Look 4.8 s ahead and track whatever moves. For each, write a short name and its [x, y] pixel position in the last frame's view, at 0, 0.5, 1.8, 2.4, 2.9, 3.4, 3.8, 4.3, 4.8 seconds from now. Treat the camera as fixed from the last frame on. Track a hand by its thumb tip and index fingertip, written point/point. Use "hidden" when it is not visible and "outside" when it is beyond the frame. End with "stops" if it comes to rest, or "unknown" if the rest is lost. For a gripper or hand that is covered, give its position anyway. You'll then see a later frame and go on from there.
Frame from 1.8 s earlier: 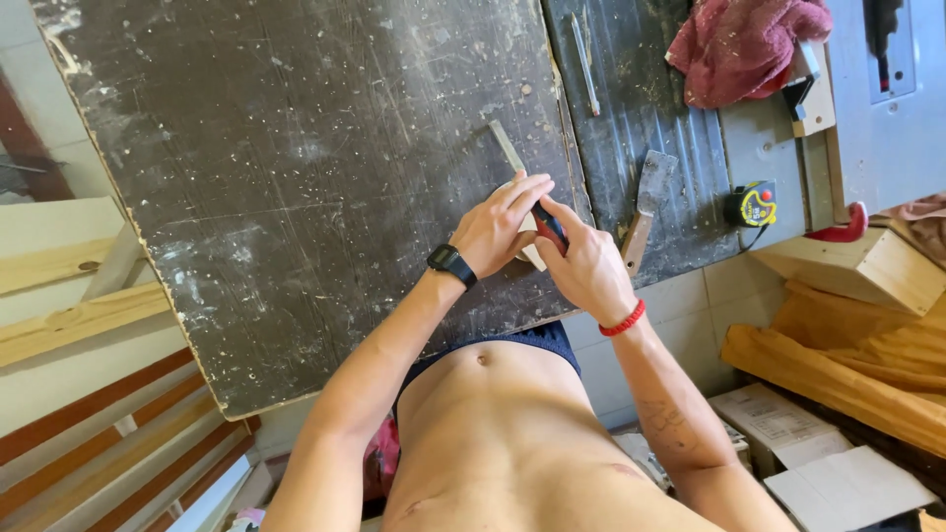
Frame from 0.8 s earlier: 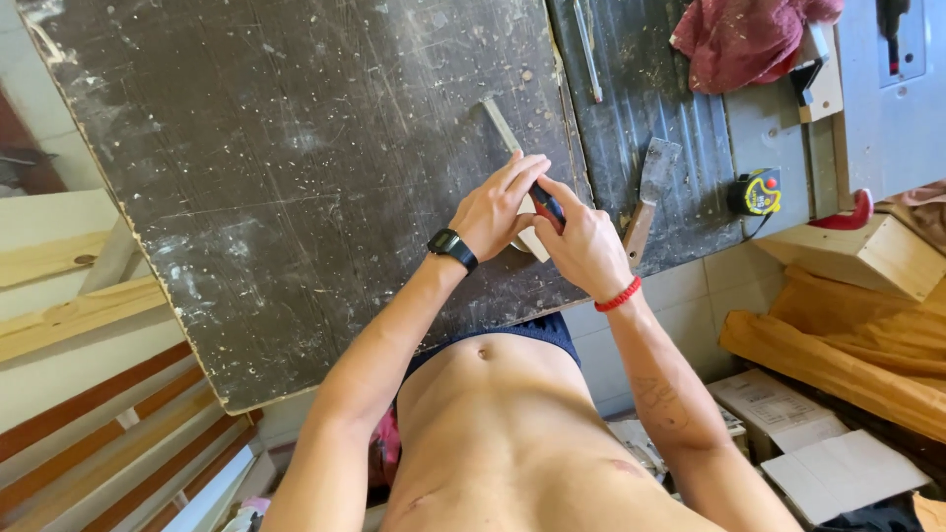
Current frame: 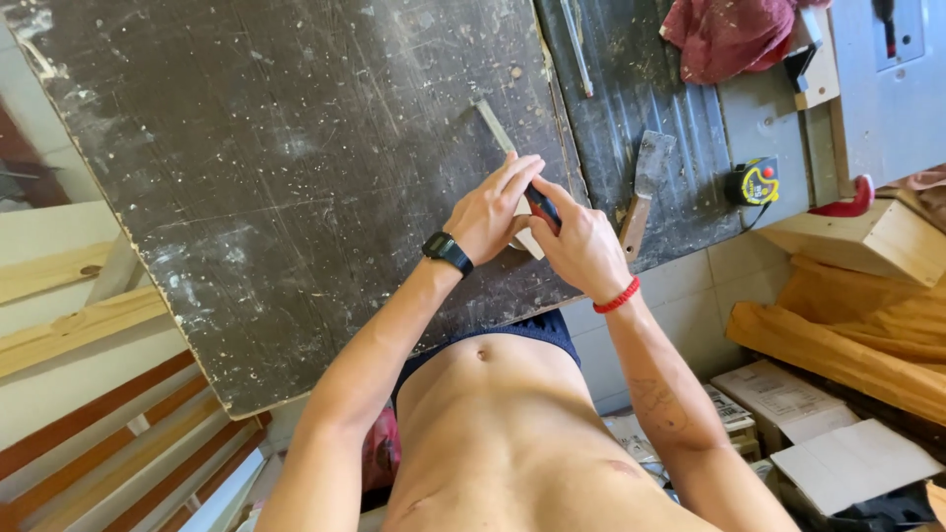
right hand: [528, 223]/[529, 179] [526, 219]/[526, 178] [537, 222]/[536, 182] [533, 215]/[533, 174] [531, 218]/[531, 178] [529, 217]/[531, 176] [541, 218]/[542, 177] stops

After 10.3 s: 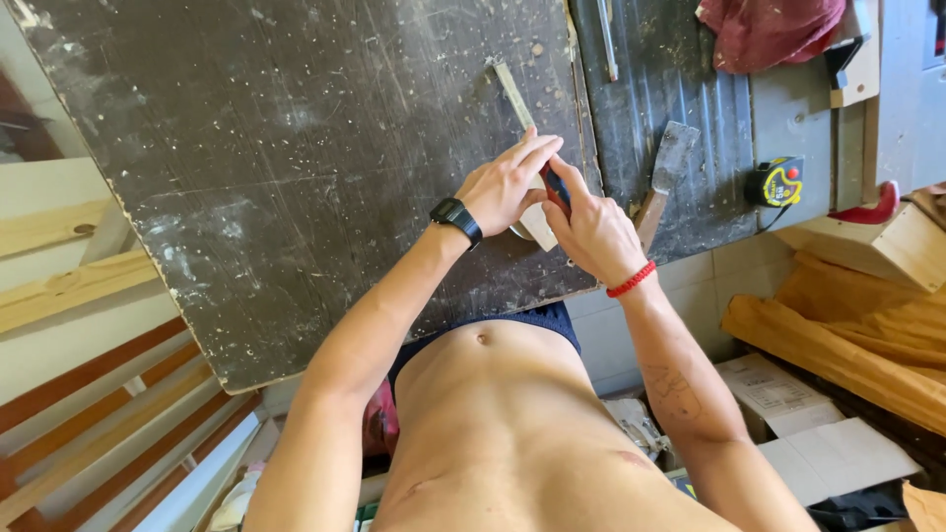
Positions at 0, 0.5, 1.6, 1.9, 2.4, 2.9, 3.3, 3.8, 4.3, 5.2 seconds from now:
chisel with red and blue handle: [540, 151] [578, 177] [485, 238] [470, 233] [468, 242] [584, 196] [723, 222] [738, 255] [726, 238] [690, 235]
left hand: [553, 199]/[561, 140] [564, 230]/[567, 177] [499, 312]/[501, 290] [474, 309]/[478, 286] [461, 305]/[466, 279] [474, 299]/[482, 274] [498, 297]/[507, 272] [511, 201]/[569, 189] [533, 257]/[554, 229] [529, 295]/[535, 284]
right hand: [545, 209]/[548, 161] [596, 238]/[613, 187] [520, 295]/[514, 262] [511, 287]/[505, 257] [504, 292]/[499, 264] [618, 259]/[606, 237] [728, 287]/[720, 264] [734, 314]/[728, 298] [725, 296]/[722, 275] [693, 294]/[690, 273]

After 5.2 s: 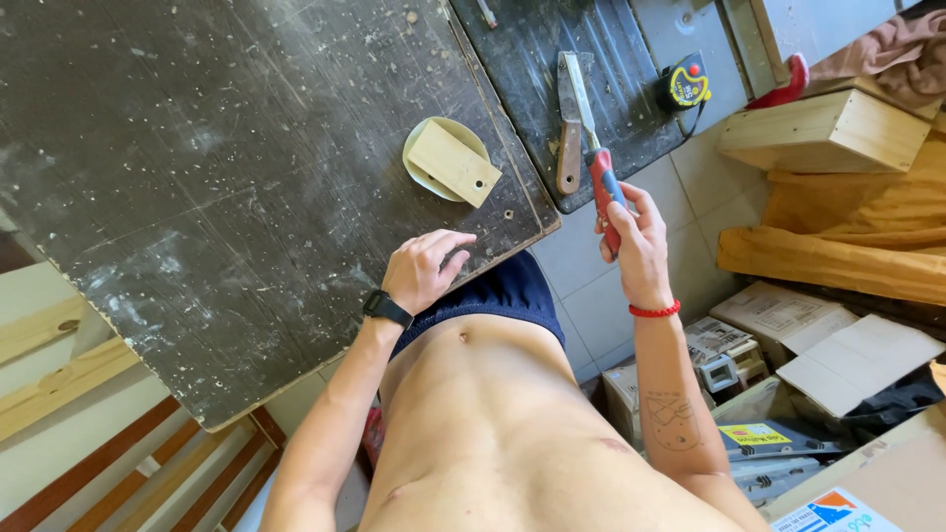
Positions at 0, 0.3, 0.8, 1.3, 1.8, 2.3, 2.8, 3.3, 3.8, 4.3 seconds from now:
chisel with red and blue handle: [596, 148] [591, 149] [614, 157] [645, 155] [578, 217] [553, 311] [549, 314] [544, 320] [537, 326] [536, 331]
small wooden block with a hole: [454, 163] [454, 163] [454, 164] [318, 156] [228, 183] stops
small round pale dish: [446, 158] [446, 158] [446, 158] [304, 151] [220, 182] [230, 180] stops
left hand: [467, 253]/[472, 241] [472, 240]/[479, 227] [459, 164]/[479, 152] [311, 184]/[326, 133] [320, 216]/[297, 171] [571, 328]/[581, 279] [566, 325]/[566, 295] [561, 336]/[567, 299] [552, 345]/[558, 307] [551, 349]/[554, 312]
right hand: [615, 204]/[611, 186] [612, 208]/[608, 187] [630, 220]/[627, 198] [647, 222]/[647, 194] [587, 269]/[586, 240] [580, 366]/[571, 321] [570, 360]/[560, 319] [564, 368]/[557, 332] [547, 371]/[546, 339] [546, 374]/[545, 345]

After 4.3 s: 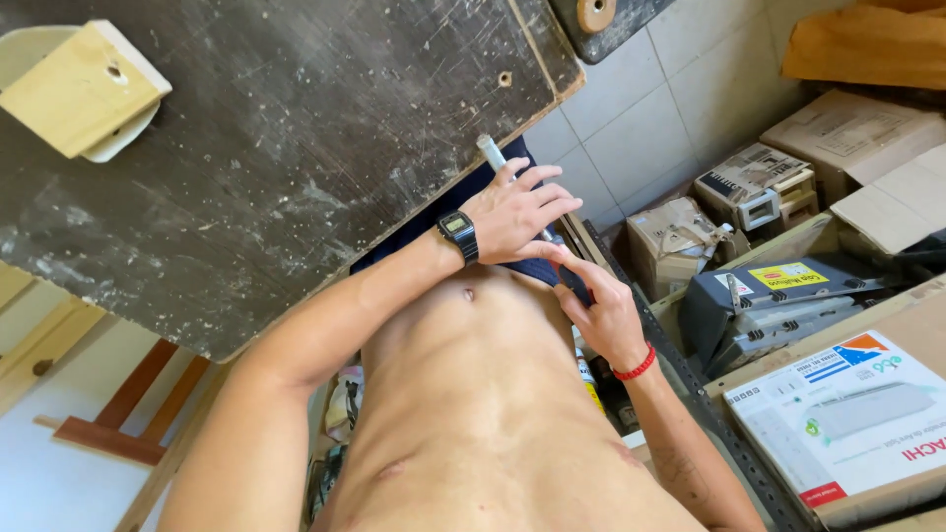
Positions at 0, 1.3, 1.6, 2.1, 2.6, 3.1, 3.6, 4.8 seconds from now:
chisel with red and blue handle: [547, 236] [542, 235] [546, 233] [557, 229] [559, 228] [559, 227] [553, 226] [542, 198]
left hand: [566, 260]/[570, 206] [563, 260]/[573, 212] [566, 258]/[578, 212] [574, 254]/[582, 209] [577, 252]/[583, 208] [578, 250]/[584, 204] [574, 247]/[579, 200] [423, 130]/[432, 119]
right hand: [560, 287]/[559, 254] [556, 295]/[553, 256] [564, 293]/[561, 254] [578, 293]/[573, 252] [585, 287]/[573, 250] [580, 288]/[572, 249] [578, 286]/[570, 250] [592, 244]/[575, 191]

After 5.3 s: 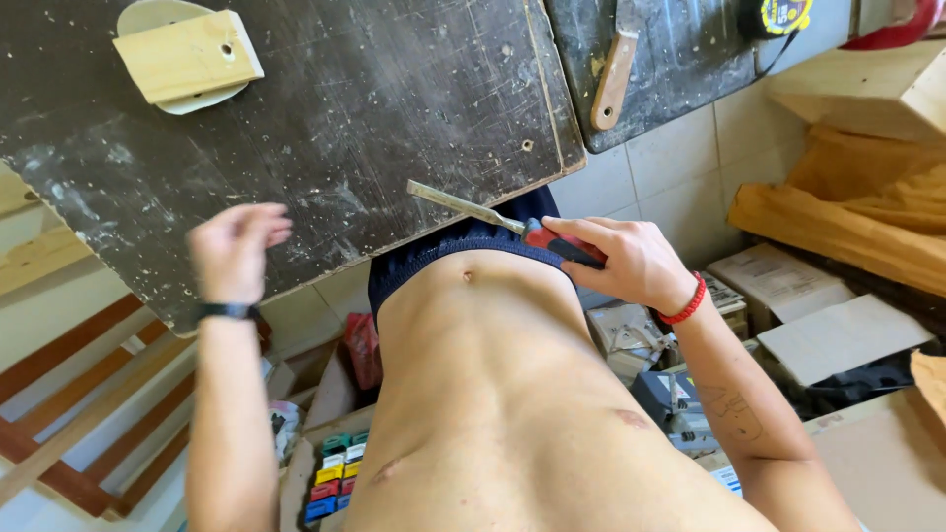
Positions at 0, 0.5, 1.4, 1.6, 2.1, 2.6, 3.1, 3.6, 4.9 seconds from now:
chisel with red and blue handle: [516, 226] [474, 223] [573, 183] [579, 183] [576, 180] [571, 179] stops
left hand: [276, 212]/[278, 206] [164, 248]/[171, 236] [485, 180]/[498, 141] [532, 215]/[569, 149] [515, 190]/[560, 141] [510, 191]/[553, 144] [512, 240]/[550, 145] [535, 221]/[554, 143] [534, 239]/[556, 145]
right hand: [566, 264]/[544, 223] [526, 258]/[508, 216] [586, 241]/[590, 193] [590, 239]/[595, 190] [589, 237]/[589, 188] [584, 236]/[584, 187] [579, 234]/[579, 189] stops

